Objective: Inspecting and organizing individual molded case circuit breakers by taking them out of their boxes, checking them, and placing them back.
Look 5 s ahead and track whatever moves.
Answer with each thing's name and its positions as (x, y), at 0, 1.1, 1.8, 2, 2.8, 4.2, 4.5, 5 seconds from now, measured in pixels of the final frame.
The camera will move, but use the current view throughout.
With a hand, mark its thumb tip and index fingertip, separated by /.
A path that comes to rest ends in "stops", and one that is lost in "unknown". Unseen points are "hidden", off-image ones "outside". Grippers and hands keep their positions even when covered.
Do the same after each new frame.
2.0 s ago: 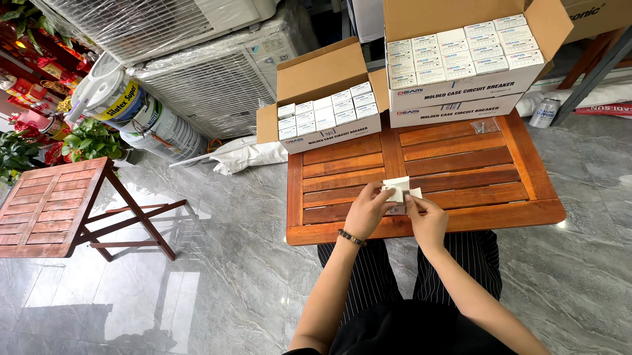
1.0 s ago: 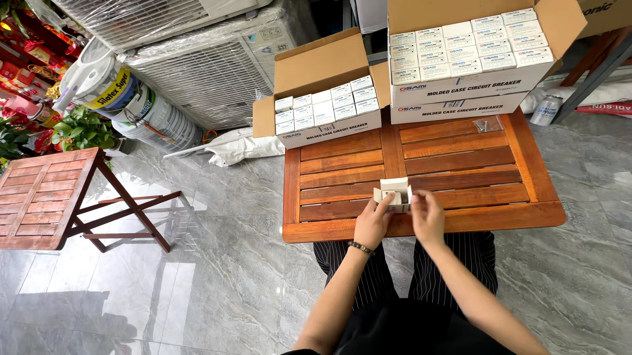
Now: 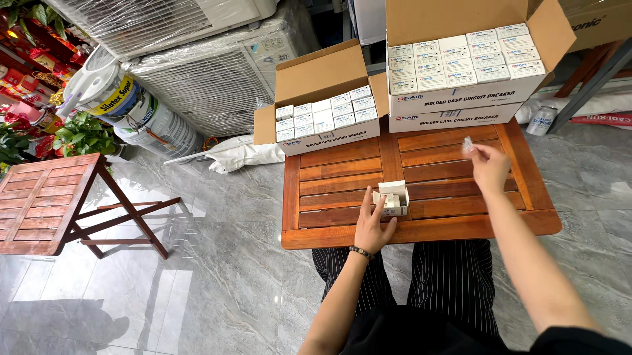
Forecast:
small clear plastic bag of screws: (468, 148) (402, 243) (406, 234) (412, 236) (391, 212) hidden hidden hidden
left hand: (394, 216)/(384, 194) (399, 232)/(397, 231) (404, 241)/(410, 244) (410, 245)/(417, 247) (389, 213)/(381, 206) (405, 214)/(396, 195) (384, 208)/(362, 190) (385, 202)/(376, 177)
right hand: (470, 148)/(470, 145) (405, 245)/(408, 226) (427, 230)/(411, 227) (425, 232)/(417, 225) (415, 212)/(418, 206) (411, 198)/(414, 191) (404, 197)/(404, 192) (406, 198)/(419, 178)

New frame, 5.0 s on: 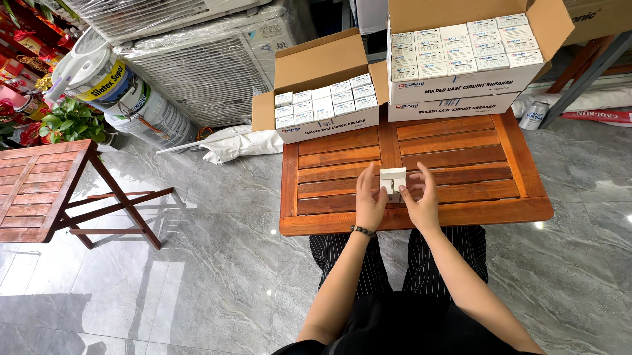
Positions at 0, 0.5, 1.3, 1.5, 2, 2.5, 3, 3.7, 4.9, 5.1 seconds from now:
small white circuit breaker box: (392, 185) (393, 189) (391, 188) (391, 188) (391, 189) (384, 183) (322, 54) (321, 59) (318, 74) (318, 74)
left hand: (383, 189)/(374, 164) (383, 193)/(384, 187) (384, 194)/(389, 186) (387, 196)/(387, 189) (385, 191)/(389, 184) (381, 191)/(386, 167) (316, 77)/(316, 53) (316, 81)/(321, 64) (344, 117)/(342, 116) (344, 118)/(342, 117)
right hand: (403, 185)/(417, 165) (401, 191)/(403, 179) (401, 191)/(400, 187) (399, 191)/(399, 189) (397, 192)/(404, 180) (406, 174)/(403, 175) (401, 182)/(402, 182) stops

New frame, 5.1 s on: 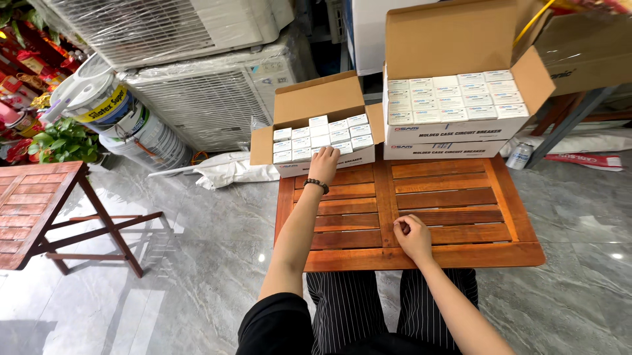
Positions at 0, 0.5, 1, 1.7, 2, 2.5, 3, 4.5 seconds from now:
open cardboard carton of breaker boxes: (323, 142) (320, 144) (319, 144) (311, 151) (309, 150) (308, 181) (326, 219) (341, 226)
left hand: (338, 157)/(336, 156) (332, 158)/(333, 158) (327, 160)/(332, 158) (314, 177)/(323, 172) (316, 167)/(320, 167) (313, 204)/(321, 202) (341, 245)/(342, 248) (282, 164)/(280, 159)
right hand: (396, 223)/(396, 223) (400, 185)/(396, 195) (438, 114)/(445, 132) (441, 116)/(445, 138) (441, 115)/(445, 137) (441, 118)/(441, 143) (399, 207)/(402, 205) (417, 217)/(418, 220)

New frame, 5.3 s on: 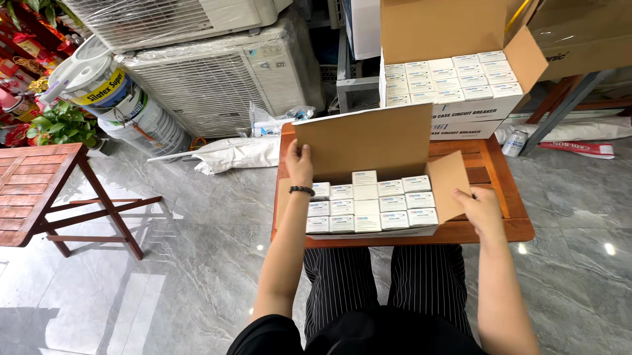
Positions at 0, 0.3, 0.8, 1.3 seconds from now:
open cardboard carton of breaker boxes: (367, 206) (390, 210) stops
left hand: (306, 144)/(300, 137) (329, 143)/(331, 137) (280, 199)/(305, 193) (335, 204)/(338, 201)
right hand: (454, 193)/(456, 197) (478, 200)/(490, 215) (513, 211)/(489, 194) (445, 208)/(440, 199)

